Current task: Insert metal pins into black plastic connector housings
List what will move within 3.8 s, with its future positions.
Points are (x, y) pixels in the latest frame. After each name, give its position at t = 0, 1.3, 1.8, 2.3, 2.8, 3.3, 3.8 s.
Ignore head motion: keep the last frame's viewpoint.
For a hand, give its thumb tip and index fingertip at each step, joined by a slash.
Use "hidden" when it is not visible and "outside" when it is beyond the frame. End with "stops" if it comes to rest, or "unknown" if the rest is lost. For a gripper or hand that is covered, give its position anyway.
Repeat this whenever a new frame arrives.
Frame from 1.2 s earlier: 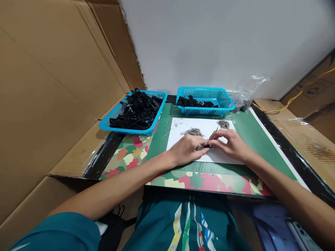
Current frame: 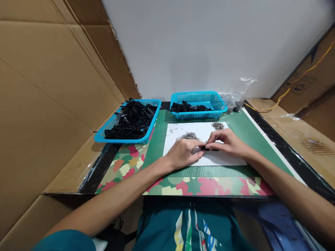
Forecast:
black plastic connector housing: (205, 148) (212, 149) (214, 151) (211, 149) stops
thin metal rod tool: hidden (214, 128) (218, 145) hidden hidden hidden hidden
right hand: (205, 147)/(207, 149) (210, 133)/(214, 142) (218, 140)/(216, 144) (215, 144)/(212, 149) stops

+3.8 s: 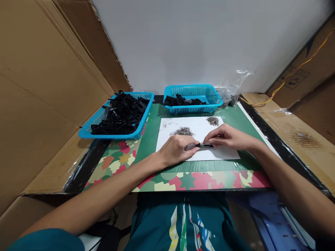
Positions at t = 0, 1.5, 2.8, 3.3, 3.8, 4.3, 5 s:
left hand: (197, 149)/(200, 146) (199, 150)/(201, 147) (207, 97)/(205, 97) (169, 89)/(168, 92) (131, 108)/(131, 106) (133, 105)/(129, 106) (133, 73)/(128, 75)
right hand: (209, 142)/(204, 145) (200, 139)/(203, 145) (211, 122)/(217, 130) (211, 125)/(215, 134) (211, 127)/(216, 135) (220, 121)/(221, 125) (217, 121)/(219, 126)

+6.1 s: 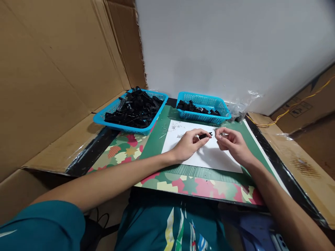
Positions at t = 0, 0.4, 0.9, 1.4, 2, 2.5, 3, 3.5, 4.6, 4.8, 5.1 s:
black plastic connector housing: (205, 136) (207, 142) (206, 135) (206, 137) (201, 135) (203, 137) (206, 140) (207, 144) stops
left hand: (211, 139)/(212, 138) (215, 145)/(215, 145) (214, 142)/(213, 140) (216, 141)/(212, 140) (213, 138)/(208, 139) (213, 141)/(209, 141) (209, 143)/(211, 142) (211, 148)/(212, 144) (209, 150)/(211, 145) stops
right hand: (216, 136)/(217, 139) (214, 138)/(214, 141) (213, 139)/(214, 143) (213, 141)/(213, 144) (212, 138)/(210, 141) (210, 140)/(212, 144) (216, 138)/(216, 143) (216, 142)/(216, 146) (222, 132)/(218, 138) (223, 130)/(219, 137) (219, 135)/(218, 142)

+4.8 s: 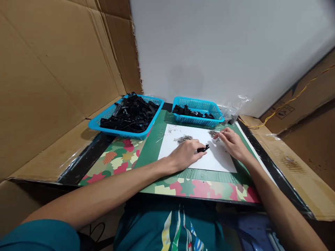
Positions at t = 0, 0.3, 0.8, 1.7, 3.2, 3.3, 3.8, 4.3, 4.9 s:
black plastic connector housing: (203, 149) (204, 148) (204, 149) (205, 150) (190, 130) (191, 130) (195, 126) (203, 132) (203, 130)
thin metal rod tool: hidden hidden (215, 137) (217, 137) (200, 148) (200, 149) (218, 146) stops
left hand: (206, 152)/(207, 148) (207, 151)/(207, 150) (206, 153)/(207, 150) (205, 154)/(207, 152) (196, 131)/(199, 131) (196, 131)/(199, 130) (199, 135)/(202, 137) (203, 141)/(205, 143) (201, 136)/(206, 137)
right hand: (218, 132)/(214, 139) (214, 138)/(214, 144) (210, 142)/(211, 145) (211, 143)/(212, 146) (198, 150)/(197, 151) (198, 151)/(197, 151) (206, 143)/(208, 144) (207, 142)/(206, 143) (212, 141)/(211, 143)

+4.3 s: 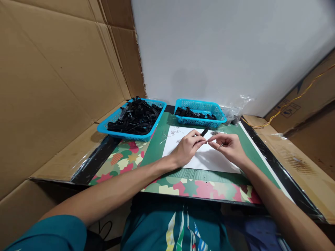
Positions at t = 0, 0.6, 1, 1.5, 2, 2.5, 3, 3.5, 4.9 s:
black plastic connector housing: (204, 132) (204, 131) (208, 133) (209, 135) (209, 136) (207, 138) (211, 138) (209, 136) (211, 139)
thin metal rod tool: (220, 146) (219, 148) (216, 153) (213, 155) (214, 154) (217, 153) (216, 154) (215, 158) (220, 158)
left hand: (205, 142)/(207, 144) (203, 137)/(208, 138) (208, 139)/(207, 123) (209, 141)/(215, 135) (209, 141)/(213, 138) (209, 138)/(212, 140) (211, 141)/(217, 144) (211, 142)/(215, 140) (212, 143)/(218, 141)
right hand: (208, 142)/(208, 144) (214, 141)/(213, 143) (213, 141)/(214, 148) (211, 144)/(209, 149) (208, 145)/(205, 146) (209, 145)/(204, 146) (211, 145)/(206, 146) (208, 146)/(206, 145) (214, 147)/(212, 151)

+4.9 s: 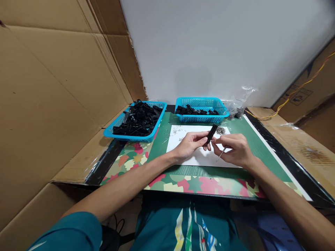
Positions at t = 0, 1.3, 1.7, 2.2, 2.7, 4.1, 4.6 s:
black plastic connector housing: (211, 135) (204, 134) (206, 133) (207, 135) (208, 136) (208, 142) (209, 146)
thin metal rod tool: (221, 153) (218, 155) (218, 157) (216, 158) (217, 158) hidden (224, 131)
left hand: (212, 139)/(218, 137) (210, 141)/(212, 137) (209, 137)/(212, 138) (210, 135)/(213, 137) (212, 136)/(215, 139) (207, 144)/(205, 141) (205, 150)/(206, 148)
right hand: (215, 143)/(213, 147) (213, 142)/(209, 143) (215, 143)/(211, 146) (213, 144)/(210, 149) (212, 144)/(208, 148) (211, 141)/(208, 137) (214, 134)/(211, 142)

